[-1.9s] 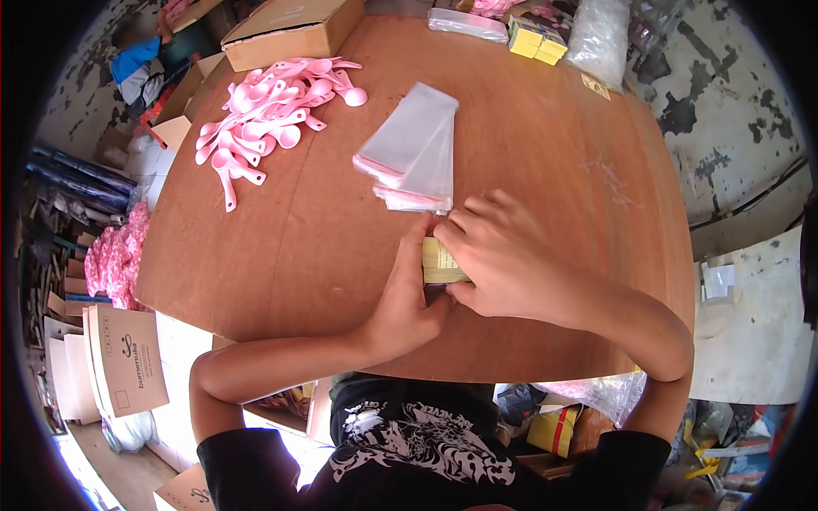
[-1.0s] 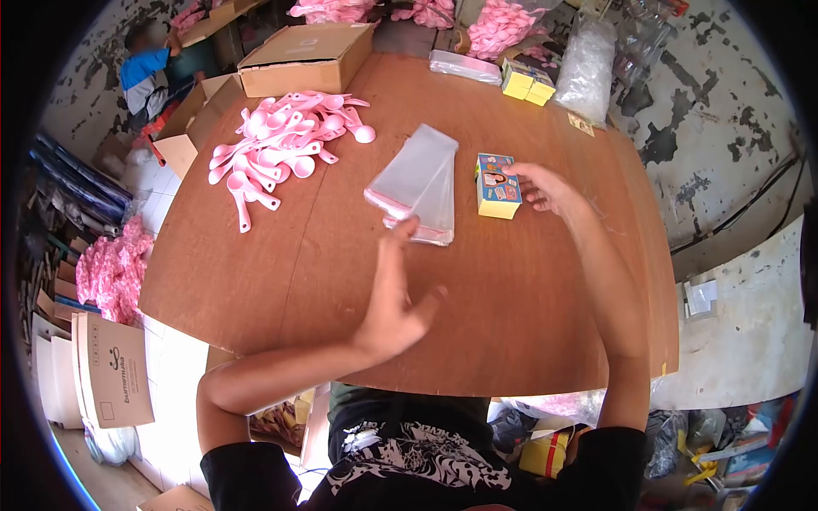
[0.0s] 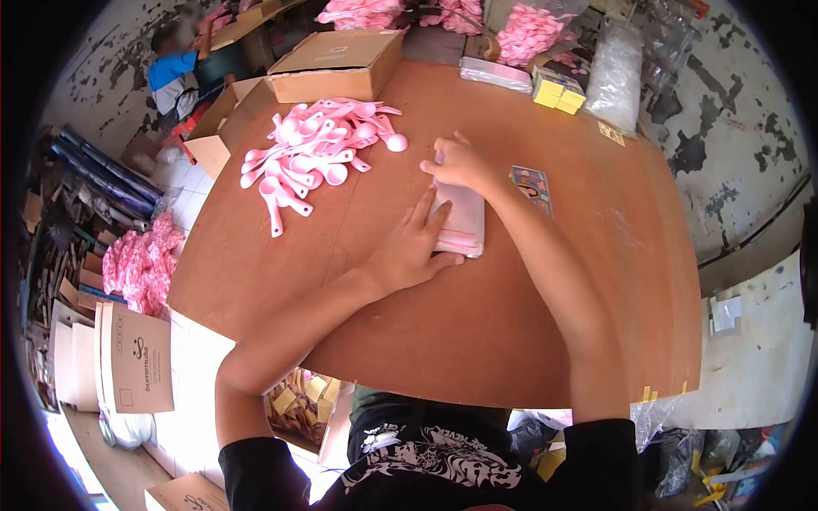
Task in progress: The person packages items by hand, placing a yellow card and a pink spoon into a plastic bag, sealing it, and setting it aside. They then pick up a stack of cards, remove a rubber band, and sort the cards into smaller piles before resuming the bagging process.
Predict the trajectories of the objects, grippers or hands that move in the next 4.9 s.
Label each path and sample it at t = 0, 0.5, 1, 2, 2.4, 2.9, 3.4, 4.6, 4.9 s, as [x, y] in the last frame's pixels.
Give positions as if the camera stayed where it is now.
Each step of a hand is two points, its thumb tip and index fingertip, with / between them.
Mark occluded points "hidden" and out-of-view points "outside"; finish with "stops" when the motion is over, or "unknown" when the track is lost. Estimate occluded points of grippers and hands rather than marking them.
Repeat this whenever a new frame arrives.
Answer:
pile of pink spoons: [317, 144] [317, 144] [326, 147] [376, 161] [374, 168] [372, 156] stops
clear plastic bag: hidden hidden hidden hidden hidden [463, 206] [461, 219] [465, 254] [460, 253]
yellow card: hidden hidden hidden hidden hidden hidden hidden [499, 206] [487, 244]
pink plastic spoon: [291, 202] [291, 202] [291, 202] [364, 246] [388, 268] stops
pink plastic spoon: [272, 207] [272, 207] [272, 207] [340, 249] [357, 261] stops
left hand: [459, 261]/[447, 199] [228, 127]/[236, 129] [271, 94]/[288, 100] [349, 109]/[354, 112] [344, 107]/[333, 96] [428, 236]/[441, 206] [445, 246]/[452, 207] [472, 261]/[479, 227] [473, 266]/[483, 234]
right hand: [426, 162]/[440, 146] [476, 282]/[466, 243] [534, 339]/[520, 302] [450, 195]/[443, 183] [470, 231]/[470, 224] [484, 221]/[486, 219] [482, 224]/[483, 221] [549, 189]/[541, 191] [518, 222]/[517, 218]

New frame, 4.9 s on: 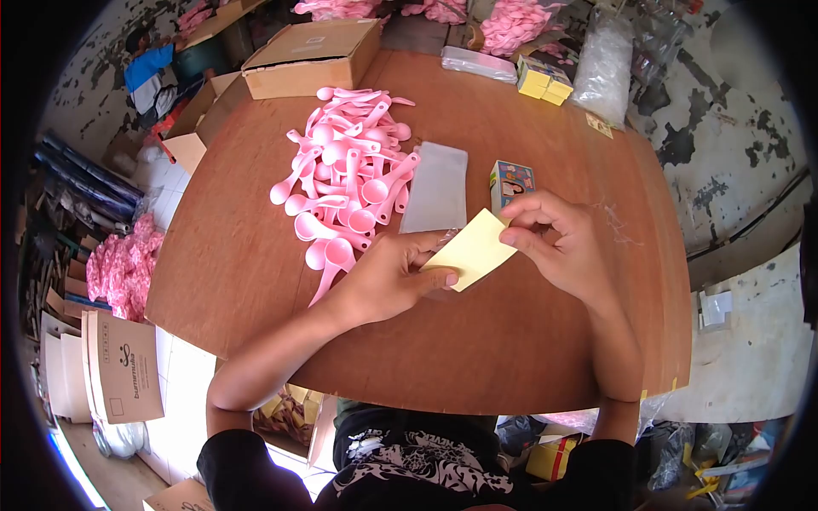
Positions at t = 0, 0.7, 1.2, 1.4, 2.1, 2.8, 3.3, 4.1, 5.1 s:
clear plastic bag: [441, 259] [448, 291] [402, 246] [397, 244] [353, 205] [353, 212] [421, 266] [422, 293] [437, 279]
yellow card: [470, 252] [438, 316] [388, 273] [385, 271] [343, 237] [344, 242] [407, 291] [403, 326] [430, 307]
pink plastic spoon: [361, 285] [361, 285] [361, 285] [361, 285] [361, 285] [432, 206] [444, 219] [429, 283] [437, 276]
left hand: [455, 274]/[465, 238] [469, 286]/[482, 249] [414, 231]/[414, 190] [409, 229]/[410, 193] [365, 183]/[361, 158] [364, 186]/[355, 148] [437, 263]/[441, 214] [434, 263]/[445, 225] [436, 267]/[426, 214]
right hand: [504, 227]/[504, 223] [464, 300]/[454, 295] [511, 133]/[504, 147] [508, 135]/[503, 155] [456, 173]/[455, 169] [456, 209]/[460, 199] [470, 189]/[472, 167] [464, 232]/[466, 232] [477, 236]/[475, 220]

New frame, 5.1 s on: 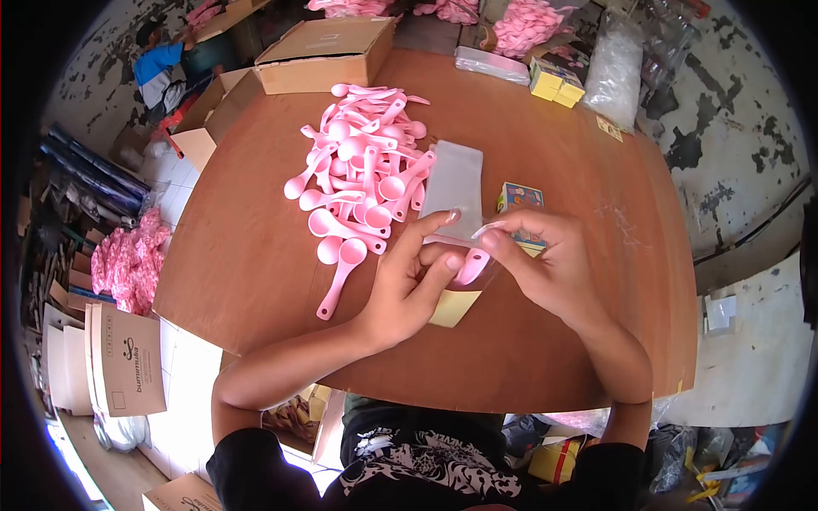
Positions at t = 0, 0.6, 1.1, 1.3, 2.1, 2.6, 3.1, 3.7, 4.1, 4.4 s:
clear plastic bag: [459, 275] [475, 281] [462, 289] [464, 286] [453, 289] hidden hidden hidden hidden hidden
pink plastic spoon: [470, 268] [487, 276] [482, 270] [482, 265] [474, 276] hidden hidden hidden hidden hidden
clear plastic bag: hidden hidden hidden hidden hidden hidden [455, 219] [465, 247] [447, 249] [448, 251]
left hand: [458, 263]/[448, 211] [481, 305]/[483, 259] [455, 248]/[457, 240] [447, 241]/[455, 233] [451, 290]/[462, 246] [320, 420]/[323, 394] [431, 277]/[449, 239] [465, 241]/[468, 223] [452, 223]/[449, 193] [455, 232]/[450, 194]
right hand: [500, 233]/[497, 217] [502, 227]/[497, 228] [492, 254]/[485, 250] [496, 256]/[487, 249] [477, 294]/[482, 281] [465, 232]/[468, 221] [468, 214]/[465, 214] [525, 237]/[525, 223] [558, 231]/[560, 219] [534, 251]/[536, 233]

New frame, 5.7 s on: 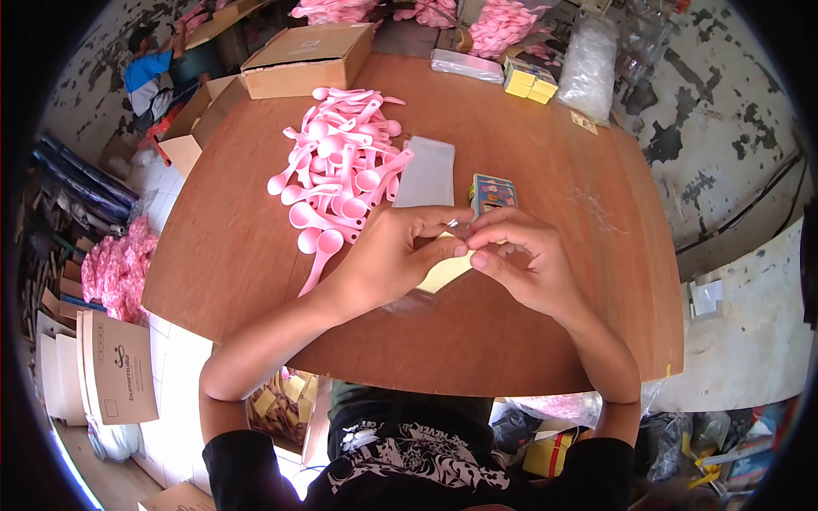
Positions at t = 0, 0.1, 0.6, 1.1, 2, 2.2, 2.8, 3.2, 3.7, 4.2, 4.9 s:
clear plastic bag: [428, 275] [435, 263] [392, 315] [380, 308] [432, 277] [425, 280] [422, 315] [442, 273] [441, 273] [444, 276] [449, 278]
yellow card: [446, 266] [446, 263] [371, 346] [358, 339] [422, 305] [412, 308] [395, 341] [429, 313] stops
pink plastic spoon: [321, 261] [321, 261] [321, 261] [333, 201] [452, 223] [438, 263] [443, 302] [452, 273] [451, 274] [454, 278] [457, 277]
left hand: [457, 248]/[465, 210] [459, 241]/[469, 215] [396, 323]/[410, 281] [388, 323]/[404, 277] [447, 251]/[452, 234] [432, 231]/[446, 236] [438, 281]/[454, 264] [427, 252]/[445, 218] [429, 250]/[445, 213] [431, 254]/[446, 218] [434, 256]/[449, 219]
right hand: [474, 252]/[472, 239] [471, 254]/[468, 240] [402, 210]/[394, 201] [351, 212]/[345, 192] [454, 217]/[467, 182] [445, 233]/[452, 227] [469, 251]/[473, 250] [593, 192]/[590, 197] [491, 240]/[473, 229] [492, 240]/[487, 244] [539, 236]/[531, 224]

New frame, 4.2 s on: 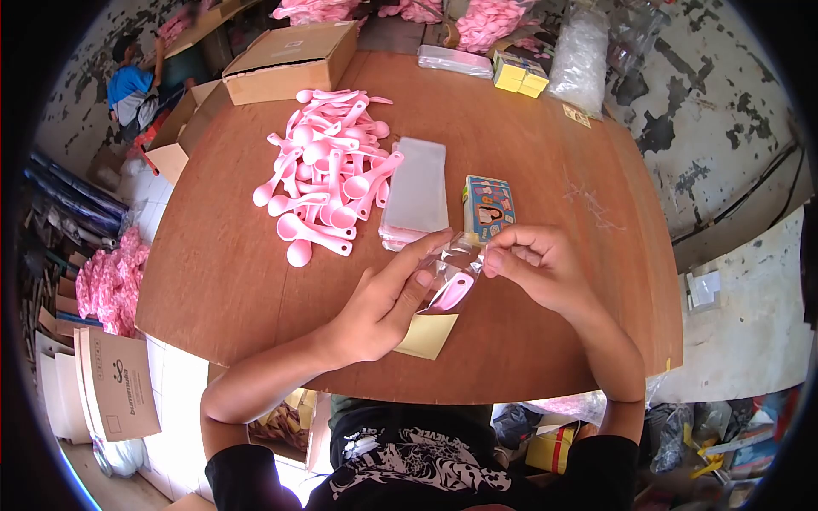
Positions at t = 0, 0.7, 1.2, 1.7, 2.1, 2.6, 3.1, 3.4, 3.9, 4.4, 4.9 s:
clear plastic bag: [441, 291] [446, 293] [443, 294] [436, 287] [438, 288] [437, 289] [464, 244] [457, 261] [445, 270] [431, 289] [425, 292]
yellow card: [426, 335] [429, 335] [426, 335] [423, 330] [427, 328] [426, 329] [465, 264] [453, 288] [441, 307] [429, 311] [421, 310]
pink plastic spoon: [451, 293] [454, 292] [452, 296] [447, 287] [450, 285] [449, 286] [475, 254] [472, 268] [456, 266] [447, 270] [442, 271]
left hand: [426, 269]/[441, 229] [430, 271]/[443, 230] [423, 272]/[437, 231] [423, 263]/[432, 223] [423, 258]/[433, 220] [421, 262]/[430, 221] [434, 302]/[396, 194] [452, 313]/[443, 224] [437, 272]/[438, 248] [408, 250]/[416, 244] [395, 249]/[413, 244]
right hand: [490, 251]/[484, 254] [538, 243]/[529, 230] [560, 226]/[555, 223] [586, 212]/[587, 209] outside/[629, 491] [646, 488]/[588, 454] [500, 225]/[499, 214] [476, 233]/[475, 228] [466, 251]/[459, 248] [468, 260]/[456, 261] [470, 267]/[453, 266]

